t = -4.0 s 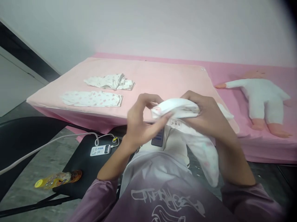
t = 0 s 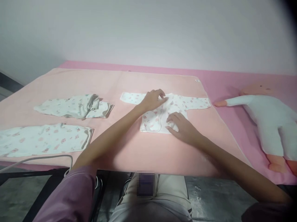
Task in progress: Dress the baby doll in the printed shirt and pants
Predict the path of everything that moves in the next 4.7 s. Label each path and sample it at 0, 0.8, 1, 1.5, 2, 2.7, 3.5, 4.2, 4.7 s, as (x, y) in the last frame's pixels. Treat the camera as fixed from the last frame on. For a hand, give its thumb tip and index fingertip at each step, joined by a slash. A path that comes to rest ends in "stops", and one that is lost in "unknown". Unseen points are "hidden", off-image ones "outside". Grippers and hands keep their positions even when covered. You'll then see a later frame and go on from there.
white printed baby shirt: (163, 113) (165, 113) (166, 114) (169, 114) (169, 114) (170, 114) (169, 115) (167, 111) (167, 111)
left hand: (168, 98)/(164, 98) (171, 101)/(163, 103) (174, 96)/(167, 99) (180, 100)/(182, 97) (183, 99)/(182, 96) (185, 94)/(184, 94) (175, 99)/(176, 95) (163, 104)/(161, 101) (165, 101)/(159, 102)
right hand: (168, 127)/(168, 124) (169, 128)/(170, 131) (183, 123)/(187, 126) (196, 132)/(192, 120) (187, 132)/(180, 121) (197, 124)/(196, 112) (190, 129)/(182, 121) (156, 124)/(161, 126) (163, 123)/(170, 127)

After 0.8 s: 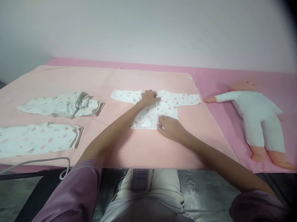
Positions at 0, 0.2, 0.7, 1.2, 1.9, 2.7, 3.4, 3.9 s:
left hand: (162, 98)/(154, 100) (165, 93)/(159, 97) (171, 97)/(174, 95) (175, 96)/(173, 93) (176, 91)/(175, 91) (167, 96)/(168, 93) (155, 102)/(153, 98) (157, 98)/(151, 99)
right hand: (159, 125)/(161, 128) (172, 120)/(176, 122) (185, 127)/(182, 116) (177, 128)/(171, 117) (186, 120)/(185, 108) (180, 125)/(173, 118) (147, 121)/(152, 123) (154, 120)/(160, 123)

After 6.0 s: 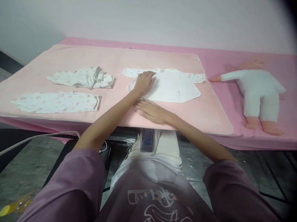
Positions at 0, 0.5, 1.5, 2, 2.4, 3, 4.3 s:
left hand: (156, 78)/(158, 75) (132, 164)/(135, 161) (123, 181)/(136, 171) (125, 179)/(137, 171) (126, 180)/(136, 171) (125, 180)/(136, 170) (124, 185)/(137, 170)
right hand: (139, 114)/(132, 107) (171, 157)/(170, 161) (174, 175)/(163, 165) (173, 175)/(164, 164) (174, 176)/(163, 164) (173, 175)/(163, 164) (176, 176)/(164, 165)

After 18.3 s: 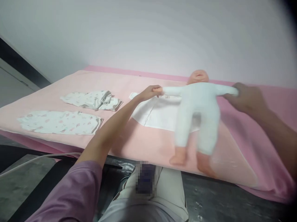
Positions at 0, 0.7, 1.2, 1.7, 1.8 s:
baby doll with white cloth body: (199, 105) (180, 108) (179, 110) stops
left hand: (164, 93)/(163, 93) (155, 98)/(152, 100) (156, 103)/(154, 100) (148, 94)/(147, 96) (150, 94)/(148, 96)

